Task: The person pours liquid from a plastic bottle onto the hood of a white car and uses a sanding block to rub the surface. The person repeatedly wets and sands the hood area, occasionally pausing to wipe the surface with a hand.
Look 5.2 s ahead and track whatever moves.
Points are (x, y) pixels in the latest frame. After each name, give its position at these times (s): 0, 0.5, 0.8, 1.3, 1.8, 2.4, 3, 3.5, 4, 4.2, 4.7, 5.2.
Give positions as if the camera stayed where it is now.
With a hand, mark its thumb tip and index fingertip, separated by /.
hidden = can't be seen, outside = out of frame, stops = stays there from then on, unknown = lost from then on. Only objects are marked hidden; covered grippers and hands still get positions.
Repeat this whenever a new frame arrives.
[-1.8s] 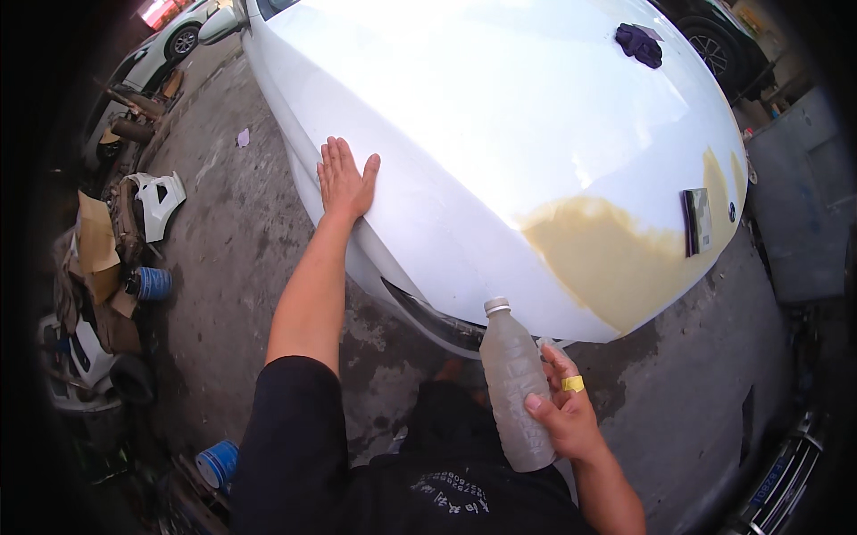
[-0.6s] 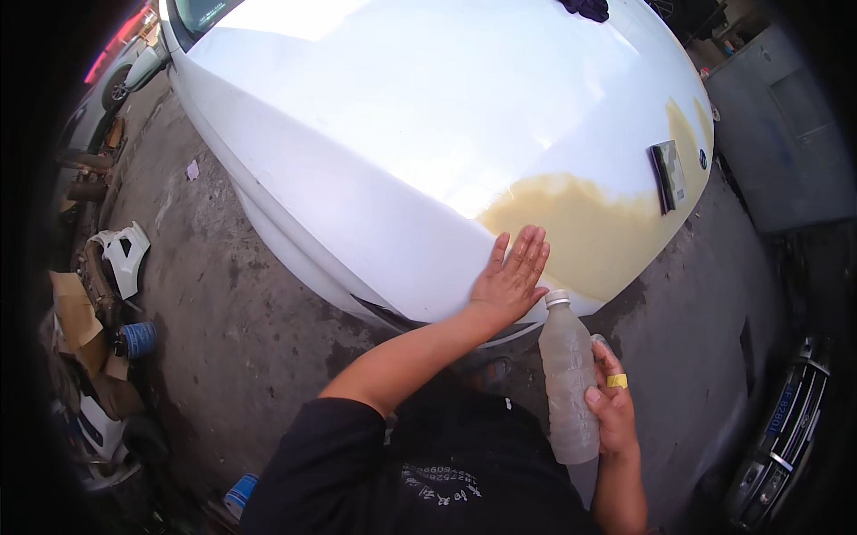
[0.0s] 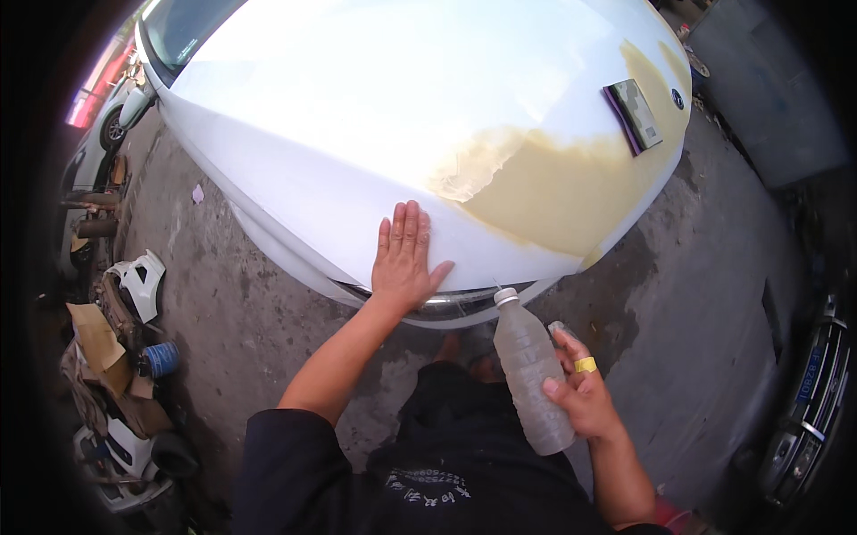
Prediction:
clear plastic water bottle: (532, 374) (566, 386) (528, 394) (505, 391) (466, 392) (487, 390) (479, 389) (488, 391) (506, 395) (509, 394) (516, 388) (543, 380)
left hand: (445, 259)/(418, 211) (501, 269)/(498, 224) (371, 185)/(328, 156) (530, 289)/(550, 251) (423, 244)/(425, 188) (493, 290)/(520, 248) (500, 293)/(524, 247) (474, 304)/(510, 271) (498, 295)/(538, 273) (527, 283)/(563, 256) (539, 219)/(544, 164) (562, 244)/(577, 200)
right hand: (546, 386)/(557, 333) (583, 397)/(589, 348) (542, 406)/(553, 351) (517, 405)/(542, 362) (473, 409)/(504, 363) (499, 405)/(525, 365) (488, 405)/(516, 368) (499, 405)/(520, 371) (516, 408)/(534, 373) (517, 408)/(537, 372) (526, 402)/(544, 361) (556, 395)/(567, 353)

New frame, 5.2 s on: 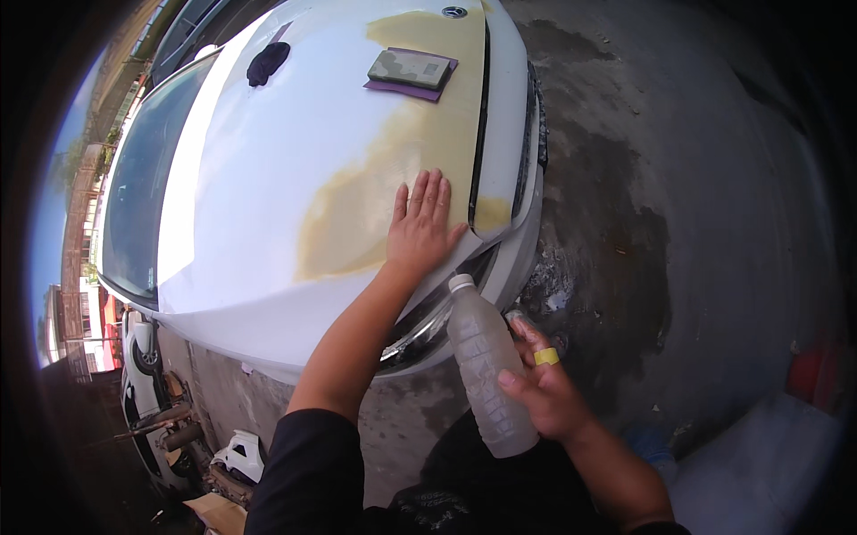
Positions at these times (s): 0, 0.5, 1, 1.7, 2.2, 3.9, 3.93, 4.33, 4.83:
clear plastic water bottle: (489, 368) (503, 344) (492, 300) (515, 295) (548, 296) (448, 203) (441, 192) (301, 174) (330, 131)
left hand: (460, 224)/(438, 180) (383, 164)/(335, 153) (433, 218)/(399, 175) (458, 244)/(438, 204) (322, 232)/(284, 248) (424, 202)/(417, 148) (421, 193)/(406, 140) (328, 146)/(326, 150) (318, 119)/(357, 111)
right hand: (501, 377)/(513, 323) (513, 355)/(525, 293) (504, 308)/(517, 254) (528, 298)/(528, 245) (565, 297)/(548, 244) (435, 191)/(451, 143) (430, 178)/(444, 137) (423, 84)/(416, 39) (411, 95)/(406, 51)

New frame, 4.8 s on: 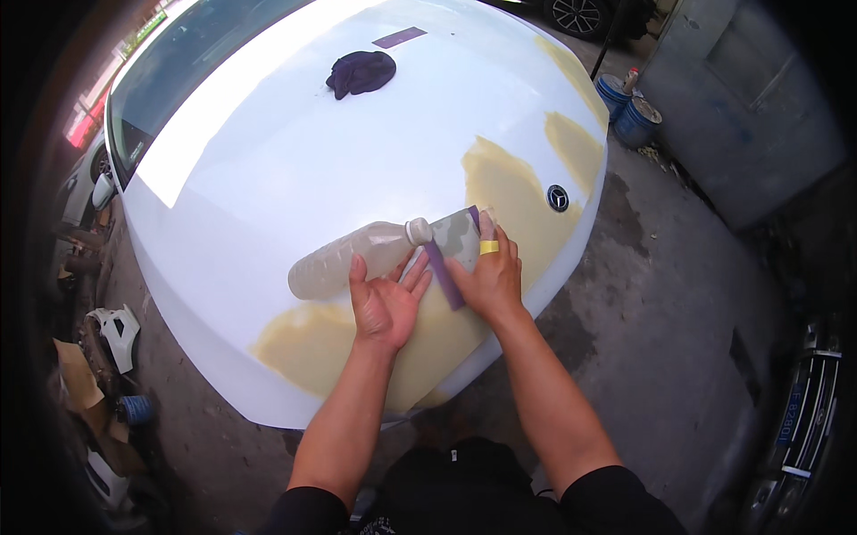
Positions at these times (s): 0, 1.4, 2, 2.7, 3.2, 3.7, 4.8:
clear plastic water bottle: (356, 258) (350, 177) (354, 166) (357, 167) (365, 163) (343, 143) (347, 140)
sanding block with purple sandpaper: (458, 249) (490, 260) (486, 251) (486, 176) (475, 187) (489, 180) (493, 175)
left hand: (351, 254)/(396, 238) (381, 179)/(380, 168) (383, 166)/(380, 154) (396, 168)/(387, 153) (402, 168)/(387, 151) (366, 152)/(360, 138) (369, 146)/(368, 137)
right hand: (452, 262)/(486, 213) (481, 286)/(509, 240) (478, 275)/(496, 227) (479, 210)/(496, 162) (465, 221)/(485, 172) (478, 209)/(501, 164) (481, 213)/(502, 168)

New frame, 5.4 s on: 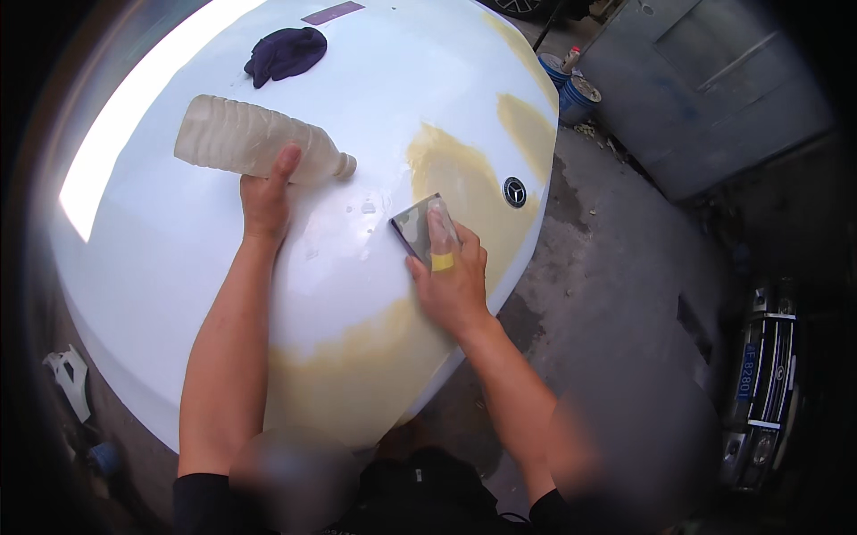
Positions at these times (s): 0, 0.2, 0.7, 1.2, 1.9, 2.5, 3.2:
sanding block with purple sandpaper: (426, 231) (421, 315) (424, 291) (426, 277) (441, 185) (433, 212) (430, 207)
left hand: (292, 143)/(291, 132) (294, 144)/(293, 132) (297, 143)/(293, 133) (299, 143)/(296, 136) (294, 144)/(291, 138) (292, 146)/(287, 138) (311, 148)/(293, 134)
right hand: (418, 270)/(437, 217) (414, 328)/(427, 281) (418, 313)/(428, 263) (421, 303)/(429, 252) (428, 215)/(449, 162) (428, 248)/(444, 194) (423, 231)/(435, 174)

